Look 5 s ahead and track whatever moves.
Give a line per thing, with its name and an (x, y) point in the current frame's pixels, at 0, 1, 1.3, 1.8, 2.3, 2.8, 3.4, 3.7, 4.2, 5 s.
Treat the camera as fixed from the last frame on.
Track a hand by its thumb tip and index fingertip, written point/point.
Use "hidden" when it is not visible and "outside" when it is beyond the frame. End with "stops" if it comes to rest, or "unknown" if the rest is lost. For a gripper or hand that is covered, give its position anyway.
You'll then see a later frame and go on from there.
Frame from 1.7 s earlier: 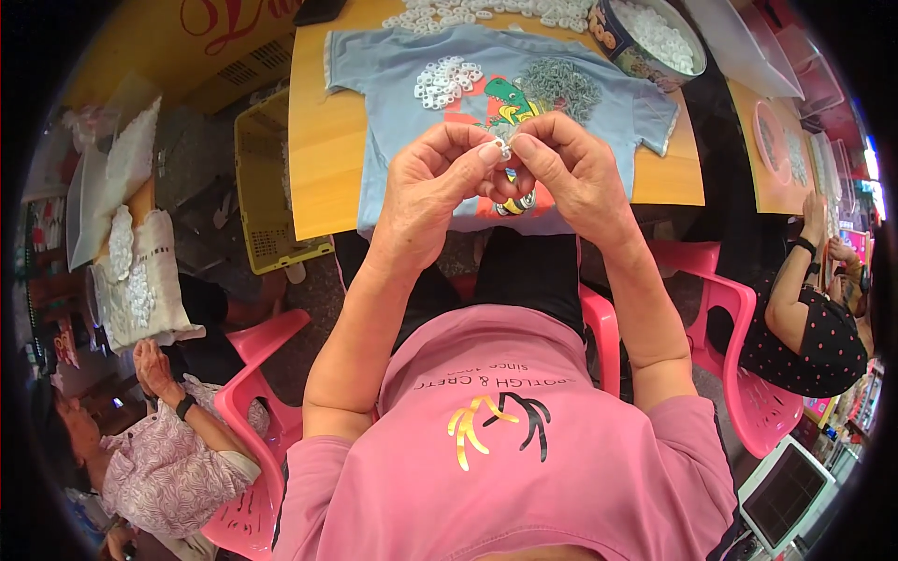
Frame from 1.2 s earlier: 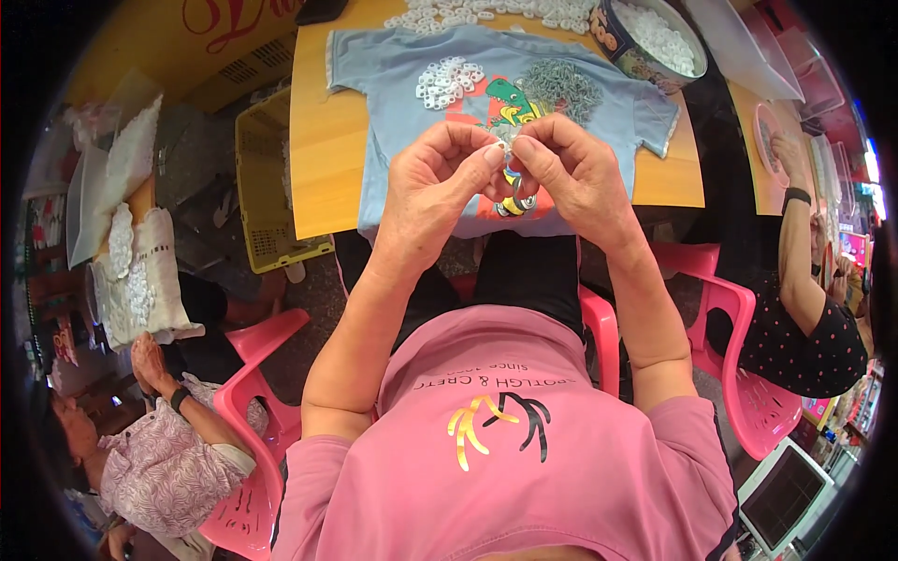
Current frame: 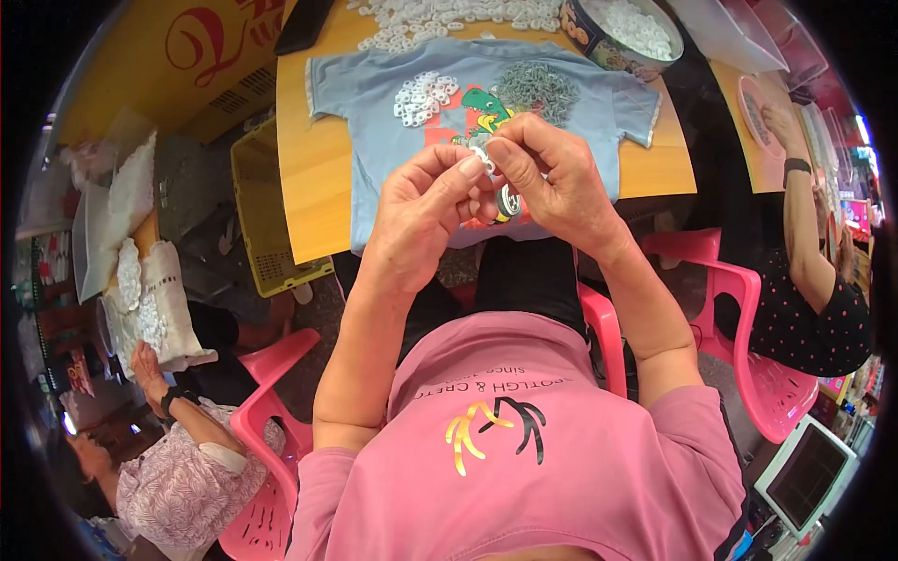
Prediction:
small white plastic piece with holes: (484, 161) (486, 152) (486, 156) (485, 157) (487, 161) (472, 159) (473, 157) (477, 160) (489, 216) (429, 189)
left hand: (471, 160)/(482, 164) (487, 160)/(483, 157) (481, 161)/(480, 158) (483, 161)/(482, 158) (487, 166)/(483, 165) (471, 166)/(470, 164) (465, 161)/(467, 161) (465, 162)/(470, 163) (486, 223)/(486, 220) (428, 193)/(430, 191)
right hand: (494, 147)/(497, 152) (509, 146)/(504, 150) (510, 147)/(496, 150) (508, 150)/(498, 153) (504, 153)/(499, 155) (486, 151)/(484, 156) (487, 151)/(482, 153) (500, 156)/(498, 150) (502, 214)/(508, 212) (484, 173)/(477, 158)

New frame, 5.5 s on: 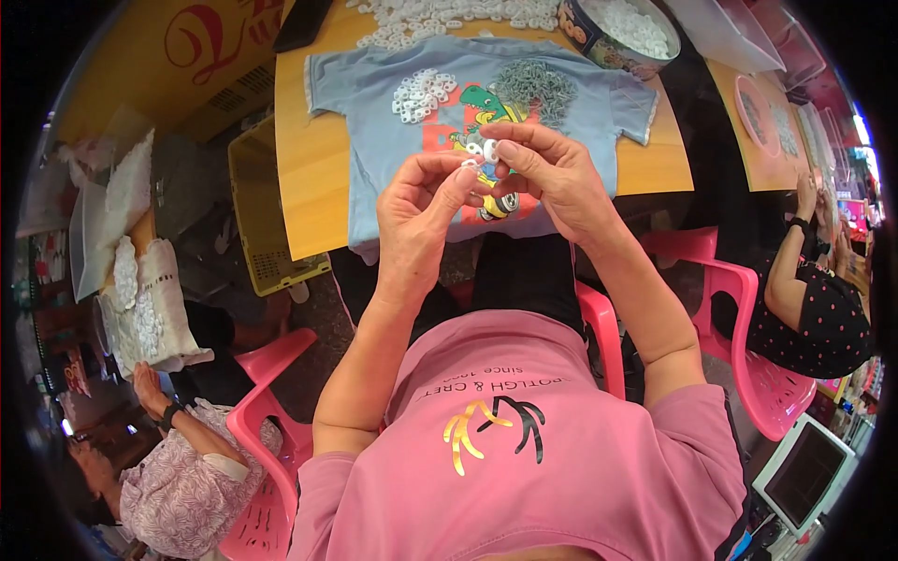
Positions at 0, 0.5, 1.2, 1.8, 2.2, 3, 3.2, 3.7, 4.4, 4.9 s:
small white plastic piece with holes: (469, 165) (485, 166) (486, 162) (489, 162) (485, 157) (482, 170) (473, 181) hidden hidden hidden
small round white plastic piece: (490, 149) (502, 155) (508, 148) (501, 154) (495, 149) (488, 160) (475, 172) (461, 192) hidden hidden
left hand: (466, 172)/(465, 165) (485, 174)/(481, 163) (485, 166)/(480, 163) (490, 166)/(481, 166) (486, 162)/(479, 163) (476, 177)/(474, 171) (466, 176)/(486, 157) (464, 205)/(492, 183) (258, 163)/(228, 152) (425, 174)/(416, 147)
right hand: (508, 144)/(487, 135) (516, 156)/(499, 142) (524, 155)/(506, 134) (515, 162)/(500, 142) (507, 160)/(503, 139) (501, 162)/(491, 147) (495, 173)/(485, 133) (481, 195)/(485, 129) (514, 141)/(508, 133) (444, 99)/(453, 92)

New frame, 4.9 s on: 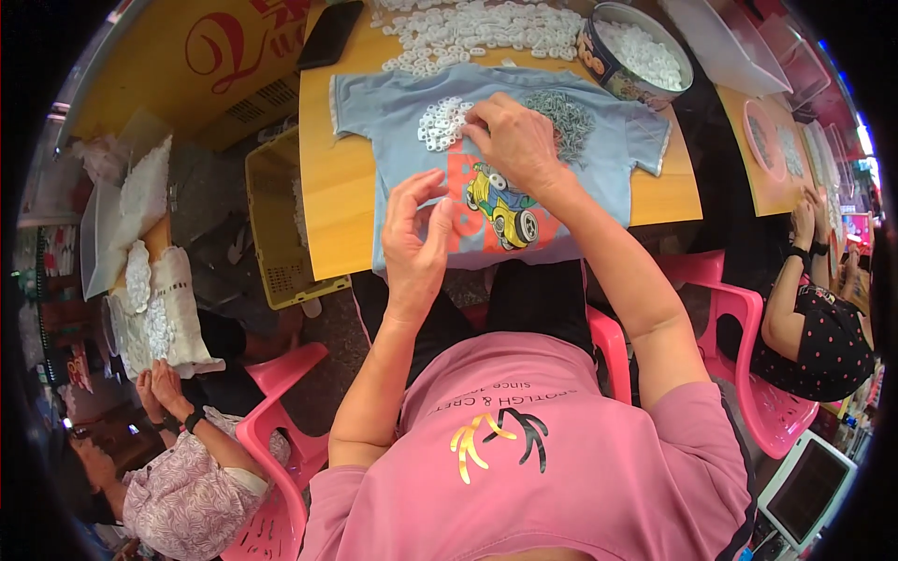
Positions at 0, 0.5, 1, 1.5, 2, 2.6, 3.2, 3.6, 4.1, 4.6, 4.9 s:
small white plastic piece with holes: hidden hidden (478, 129) (491, 186) (504, 205) (486, 200) (492, 197) (491, 197) (494, 197) (490, 200) (504, 197)
left hand: (450, 203)/(441, 175) (456, 196)/(458, 179) (452, 181)/(456, 168) (482, 195)/(489, 176) (497, 210)/(499, 205) (480, 202)/(483, 198) (485, 196)/(489, 195) (485, 197)/(490, 198) (488, 199)/(493, 199) (484, 201)/(488, 200) (503, 202)/(502, 197)
right hand: (468, 126)/(476, 120) (467, 125)/(466, 115) (489, 128)/(481, 110) (506, 186)/(491, 176) (534, 210)/(535, 200) (581, 179)/(581, 174) (588, 185)/(581, 175) (589, 183)/(586, 176) (581, 171)/(580, 161) (578, 173)/(568, 156) (533, 186)/(519, 176)

